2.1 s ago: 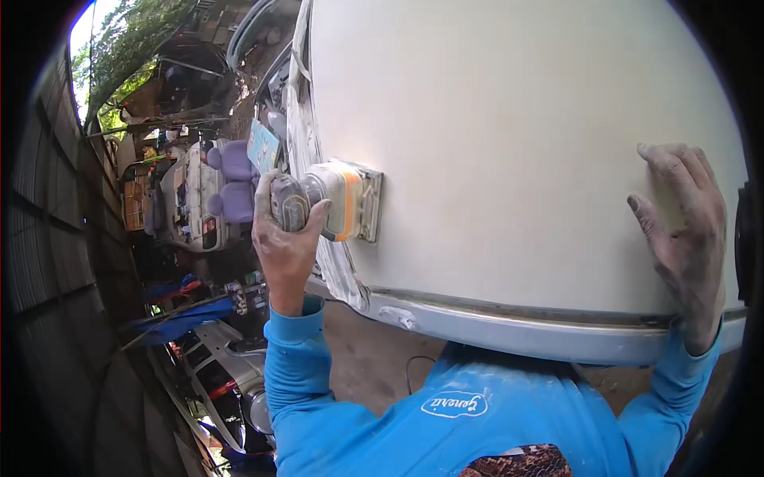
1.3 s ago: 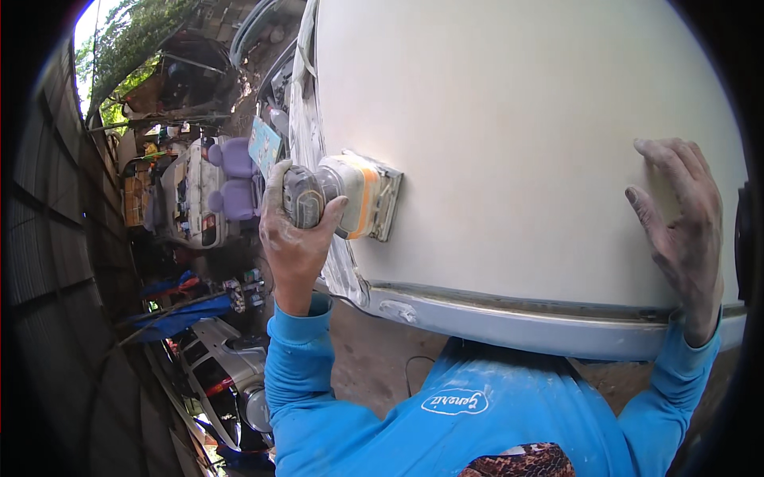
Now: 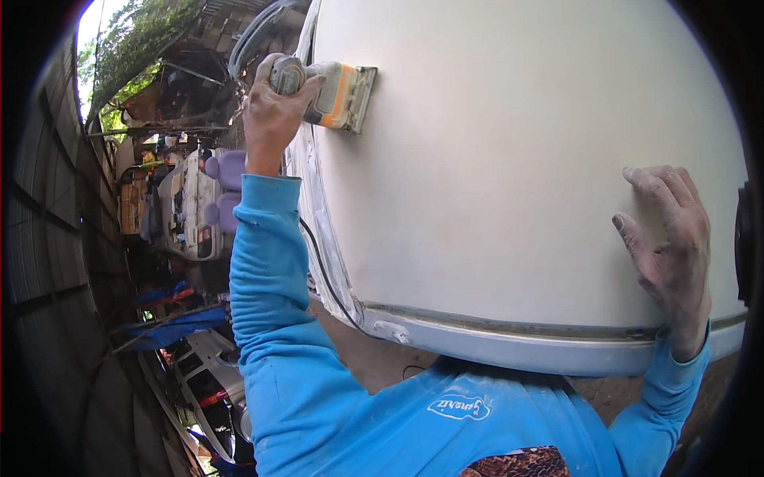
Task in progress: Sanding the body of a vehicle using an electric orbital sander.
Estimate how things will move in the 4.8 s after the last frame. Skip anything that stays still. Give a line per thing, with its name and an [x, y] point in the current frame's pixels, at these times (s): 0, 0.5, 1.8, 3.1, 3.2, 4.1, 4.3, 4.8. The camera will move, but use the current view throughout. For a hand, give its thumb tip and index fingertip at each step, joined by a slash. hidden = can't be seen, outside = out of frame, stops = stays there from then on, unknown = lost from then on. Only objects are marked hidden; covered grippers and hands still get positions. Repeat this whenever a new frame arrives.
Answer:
orange and grey corded sander: [327, 93] [331, 212] [441, 191] [381, 245] [408, 254] [590, 123] [478, 98] [350, 86]
left hand: [322, 77]/[291, 62] [326, 210]/[285, 181] [437, 204]/[395, 122] [375, 254]/[324, 204] [399, 261]/[347, 208] [462, 326]/[447, 299] [371, 300]/[359, 286] [346, 280]/[334, 268]
right hand: [631, 219]/[636, 178] [627, 210]/[633, 175] [626, 208]/[633, 175] [624, 202]/[629, 169] [623, 203]/[632, 166] [603, 113]/[566, 12] [463, 82]/[431, 21] [326, 78]/[315, 54]

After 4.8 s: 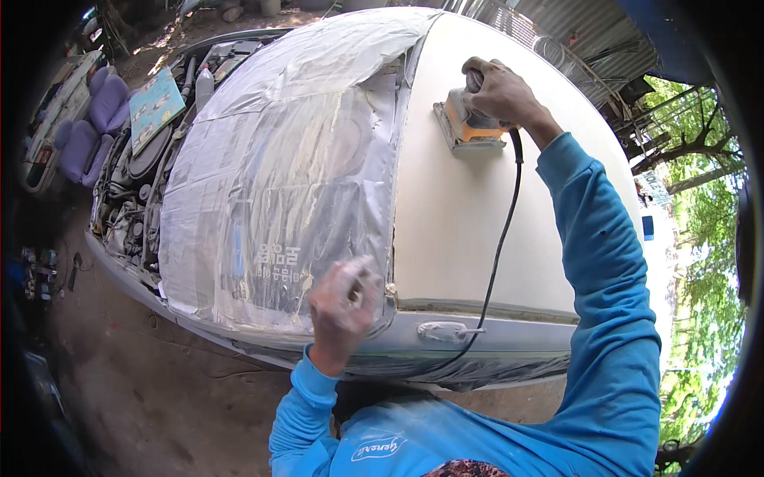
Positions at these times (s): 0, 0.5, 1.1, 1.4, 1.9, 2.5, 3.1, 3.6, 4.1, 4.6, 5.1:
orange and grey corded sander: [474, 116] [451, 87] [443, 133] [460, 142] [462, 83] [467, 62] [466, 61] [465, 61] [453, 78] [463, 63] [468, 57]
left hand: [374, 279]/[368, 259] [471, 340]/[466, 318] [501, 330]/[496, 314] [479, 364]/[474, 355] [395, 271]/[385, 233] [407, 257]/[398, 212] [409, 269]/[404, 227] [410, 269]/[403, 225] [411, 270]/[403, 224] [414, 261]/[405, 209] [410, 267]/[404, 219]
right hand: [477, 99]/[469, 73] [433, 54]/[447, 51] [442, 72]/[445, 82] [452, 113]/[458, 93] [453, 52]/[459, 50] [468, 41]/[457, 39] [460, 36]/[464, 37] [459, 38]/[465, 39] [439, 55]/[448, 53] [456, 45]/[459, 38] [459, 38]/[464, 32]

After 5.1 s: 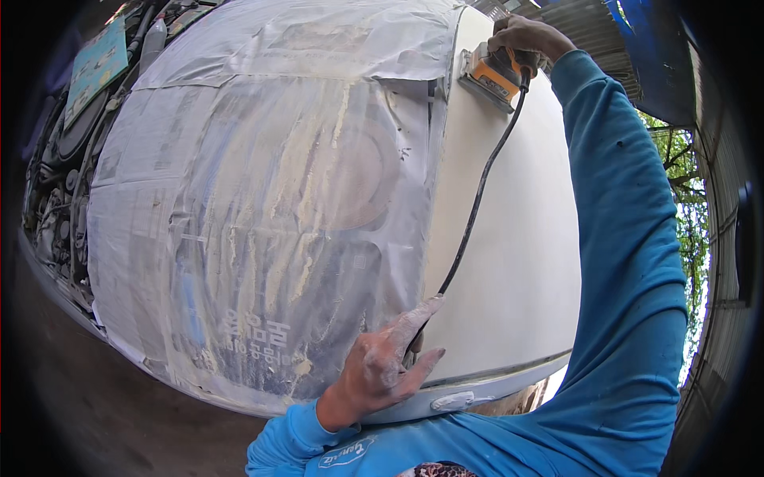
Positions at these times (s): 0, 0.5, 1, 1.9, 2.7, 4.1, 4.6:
orange and grey corded sander: [497, 69] [498, 85] [496, 101] [496, 110] [511, 126] [486, 120] [488, 136]
left hand: [435, 352]/[434, 299] [443, 359]/[445, 302] [443, 357]/[452, 306] [429, 357]/[441, 318] [464, 339]/[485, 302] [457, 356]/[473, 312] [456, 358]/[476, 320]
right hand: [497, 46]/[500, 40] [504, 65]/[501, 53] [517, 92]/[503, 76] [502, 106]/[520, 70] [512, 116]/[515, 77] [492, 109]/[484, 68] [490, 128]/[488, 85]

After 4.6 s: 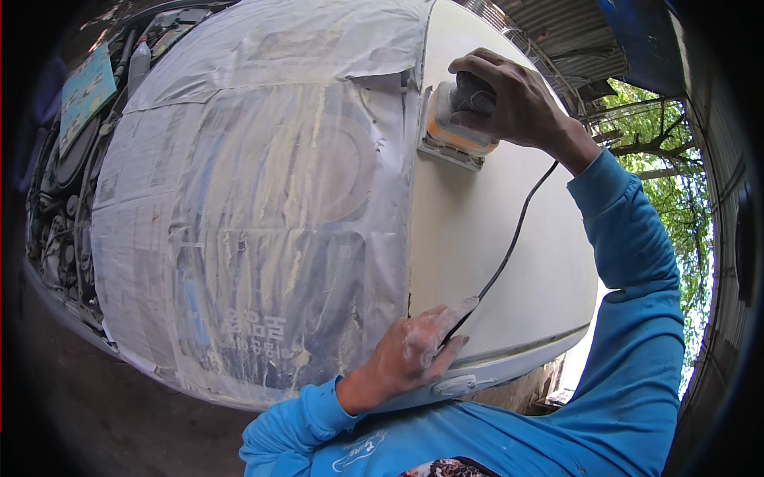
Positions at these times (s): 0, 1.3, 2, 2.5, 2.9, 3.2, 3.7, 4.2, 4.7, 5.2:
orange and grey corded sander: [461, 119] [486, 104] [457, 51] [457, 53] [463, 57] [459, 52] [464, 56] [485, 72] [482, 66] [454, 44]
left hand: [452, 340]/[468, 301] [459, 341]/[472, 298] [461, 337]/[464, 274] [462, 338]/[466, 275] [460, 343]/[465, 282] [460, 340]/[461, 277] [462, 347]/[467, 287] [461, 344]/[466, 285] [460, 350]/[467, 294] [461, 345]/[462, 281]
right hand: [462, 112]/[454, 70] [485, 94]/[487, 60] [455, 39]/[456, 13] [455, 40]/[453, 13] [461, 43]/[461, 17] [455, 35]/[458, 11] [460, 41]/[465, 16] [485, 59]/[482, 33] [481, 53]/[479, 28] [447, 28]/[452, 5]

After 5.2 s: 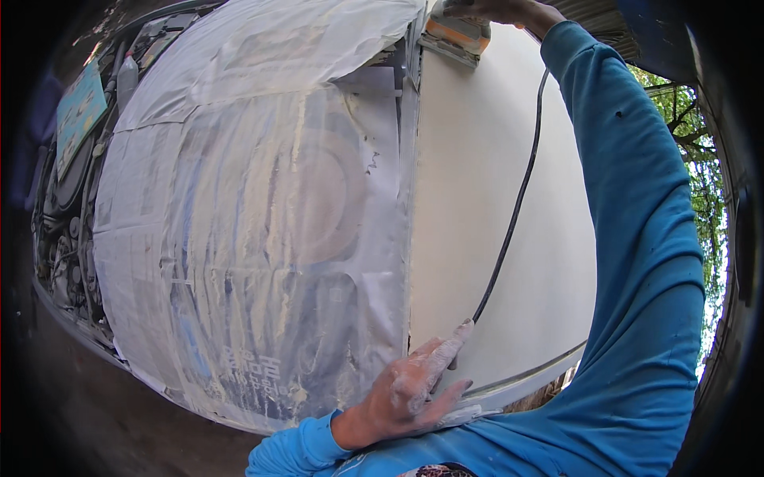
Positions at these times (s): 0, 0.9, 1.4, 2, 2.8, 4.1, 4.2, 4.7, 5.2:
orange and grey corded sander: [457, 31] [500, 69] [459, 49] [510, 85] [535, 100] [465, 97] [468, 107] [480, 167] [484, 238]
left hand: [464, 384]/[468, 321] [465, 388]/[474, 334] [463, 388]/[468, 331] [461, 384]/[474, 336] [526, 163]/[544, 113] [541, 32]/[512, 15] [546, 43]/[518, 22] [570, 87]/[540, 62] [581, 162]/[554, 122]
right hand: [448, 13]/outside [501, 55]/[495, 24] [456, 35]/[448, 2] [511, 73]/[510, 41] [531, 64]/[527, 62] [446, 63]/[448, 37] [446, 74]/[448, 46] [448, 124]/[448, 92] [450, 185]/[444, 155]

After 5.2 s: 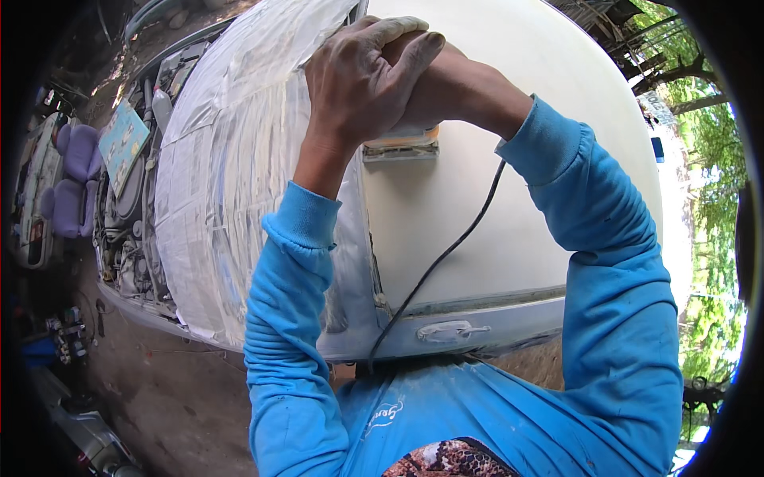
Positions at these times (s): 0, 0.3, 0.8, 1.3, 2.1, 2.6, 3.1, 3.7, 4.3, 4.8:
orange and grey corded sander: [401, 136] [407, 177] [414, 182] [399, 97] [441, 164] [441, 187] [447, 188] [456, 189] [439, 100] [422, 57]
left hand: [437, 43]/[421, 29] [446, 83]/[426, 56] [443, 79]/[423, 54] outside [478, 60]/[461, 43] [479, 91]/[459, 61] [511, 137]/[481, 88] [469, 93]/[456, 76] [452, 0]/[452, 9] outside
right hand: [369, 106]/[360, 88] [372, 151]/[362, 120] [377, 141]/[372, 129] [360, 65]/[357, 48] [403, 129]/[402, 106] [408, 145]/[404, 135] [423, 174]/[416, 167] [413, 152]/[415, 134] [403, 68]/[408, 58] [394, 22]/[396, 11]

